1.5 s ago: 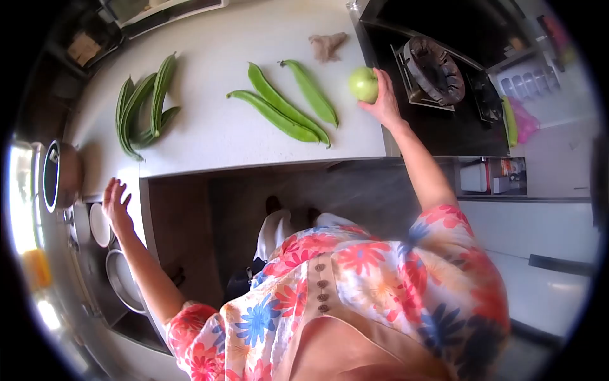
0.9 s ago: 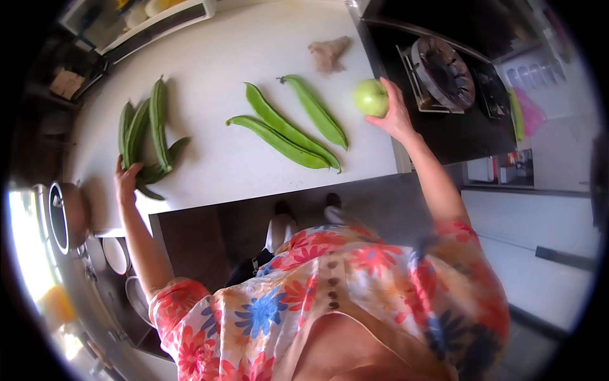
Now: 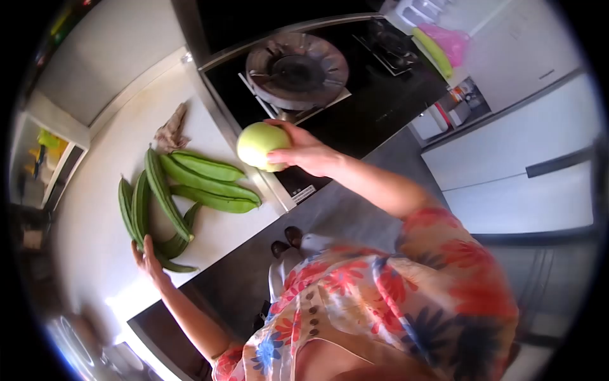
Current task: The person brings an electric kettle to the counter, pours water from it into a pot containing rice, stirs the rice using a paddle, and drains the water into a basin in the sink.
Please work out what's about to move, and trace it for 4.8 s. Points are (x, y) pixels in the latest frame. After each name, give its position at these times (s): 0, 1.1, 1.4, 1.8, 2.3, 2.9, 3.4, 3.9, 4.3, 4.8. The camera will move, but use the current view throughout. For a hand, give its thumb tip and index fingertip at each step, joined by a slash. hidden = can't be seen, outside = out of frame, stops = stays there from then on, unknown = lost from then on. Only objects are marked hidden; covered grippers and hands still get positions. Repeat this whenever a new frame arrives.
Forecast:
round pale green vegetable: (263, 147) (434, 63) (440, 66) (449, 70) stops
left hand: (145, 237)/(133, 238) (310, 262)/(290, 268) (337, 288)/(323, 294) (376, 347)/(367, 352) (405, 370)/(401, 372) (411, 377)/(409, 378) outside outside outside outside
right hand: (270, 159)/(263, 127) (433, 70)/(439, 54) (441, 72)/(445, 56) (431, 91)/(431, 79) (413, 224)/(402, 219) (360, 296)/(349, 292) (404, 328)/(398, 322) outside outside outside

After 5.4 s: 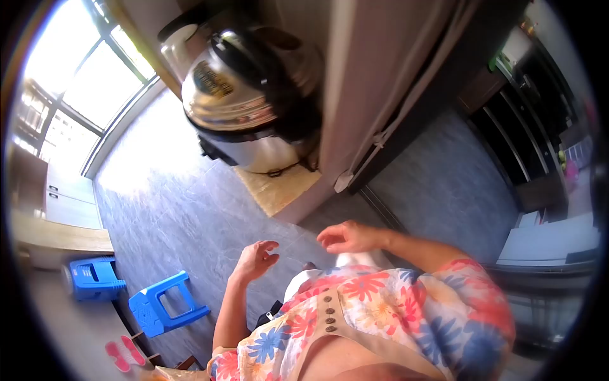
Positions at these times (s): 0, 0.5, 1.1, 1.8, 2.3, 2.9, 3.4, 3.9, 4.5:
pink electric kettle with white lid: (183, 50) (183, 50) (175, 57) (163, 59) (138, 148) (224, 284) (480, 208) (527, 103) (503, 44)
left hand: (276, 257)/(276, 246) (165, 116)/(170, 111) (175, 52)/(195, 54) (144, 57)/(158, 58) (95, 168)/(113, 162) (172, 313)/(206, 320) (435, 222)/(441, 240) (506, 95)/(510, 113) (490, 40)/(494, 52)
right hand: (329, 251)/(320, 241) (285, 228)/(281, 221) (264, 232)/(268, 223) (283, 244)/(288, 236) (341, 242)/(339, 234) (386, 289)/(385, 283) (446, 263)/(443, 260) (493, 180)/(489, 179) (512, 172)/(512, 173)

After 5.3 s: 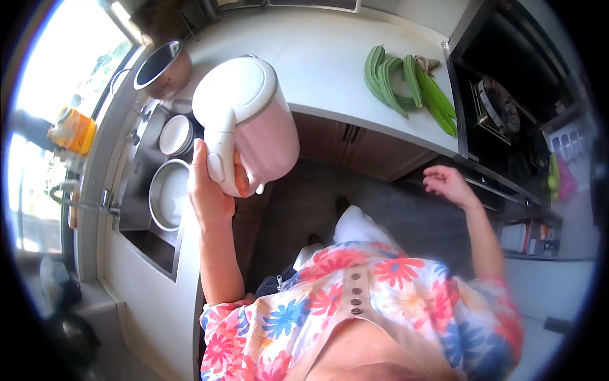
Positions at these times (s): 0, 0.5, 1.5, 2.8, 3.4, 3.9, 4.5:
pink electric kettle with white lid: (247, 122) (266, 51) (281, 40) (272, 55) stops
rice cooker inner pot with rice: (164, 70) (164, 70) (164, 70) (151, 91) (152, 130) (150, 134) (148, 136)
white rice paddle: (174, 50) (174, 50) (174, 50) (131, 76) (117, 106) (109, 120) (106, 126)
left hand: (194, 144)/(234, 154) (243, 36)/(266, 42) (274, 38)/(279, 47) (148, 112)/(151, 112) (158, 159)/(159, 155) (160, 161)/(164, 152) (161, 161)/(164, 150)
right hand: (428, 182)/(425, 175) (396, 56)/(388, 52) outside (135, 62)/(140, 58) (126, 105)/(128, 102) (118, 117)/(119, 115) (113, 124)/(113, 123)

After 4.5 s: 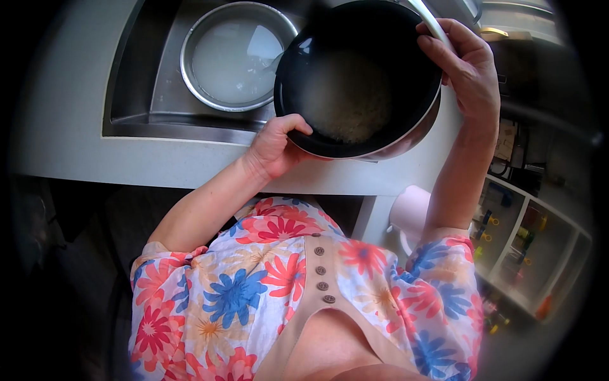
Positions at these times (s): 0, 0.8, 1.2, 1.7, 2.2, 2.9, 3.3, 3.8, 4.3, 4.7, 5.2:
rice cooker inner pot with rice: (358, 81) (348, 82) (348, 82) (347, 81) (346, 79) stops
white rice paddle: (428, 17) (403, 17) (399, 18) (394, 14) (391, 11) (390, 10) (389, 8) stops
right hand: (423, 41)/(420, 28) (401, 46)/(401, 35) (398, 47)/(398, 35) (392, 42)/(393, 30) (389, 35)/(389, 22) (387, 34)/(387, 21) (387, 32)/(386, 19) (375, 17)/(378, 13) (370, 14)/(375, 12) stops

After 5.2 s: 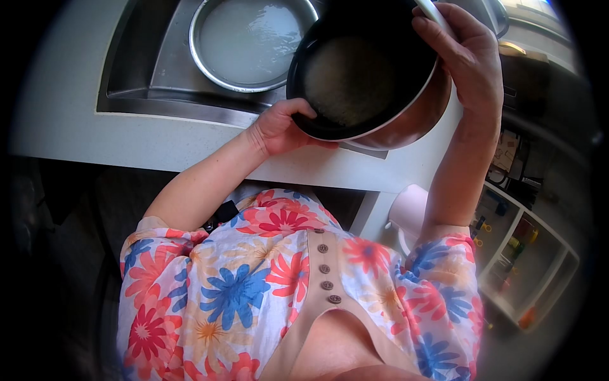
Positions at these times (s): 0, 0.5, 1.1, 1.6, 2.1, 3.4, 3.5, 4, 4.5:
rice cooker inner pot with rice: (368, 70) (369, 69) (369, 69) (368, 69) (368, 68) (366, 87) (369, 88) (406, 100) (452, 134)
white rice paddle: (431, 11) (429, 9) (429, 8) (428, 7) (424, 3) (425, 56) (426, 66) (458, 158) (474, 188)

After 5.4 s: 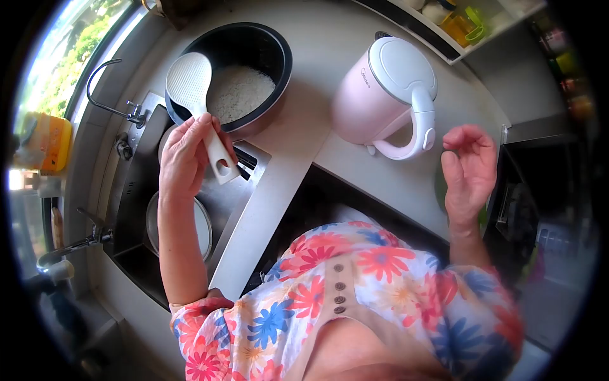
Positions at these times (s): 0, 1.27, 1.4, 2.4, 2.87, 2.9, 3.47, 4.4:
pink electric kettle with white lid: (383, 97) (361, 28) (350, 15) (326, 21) (329, 18) stops
white rice paddle: (198, 105) (148, 205) (150, 204) (155, 203) (154, 198) stops
left hand: (204, 114)/(219, 125) (174, 236)/(177, 237) (176, 235)/(180, 236) (178, 232)/(182, 234) (177, 228)/(180, 231) stops
right hand: (430, 164)/(450, 130) (427, 28)/(422, 23) (409, 1)/outside outside outside outside stops

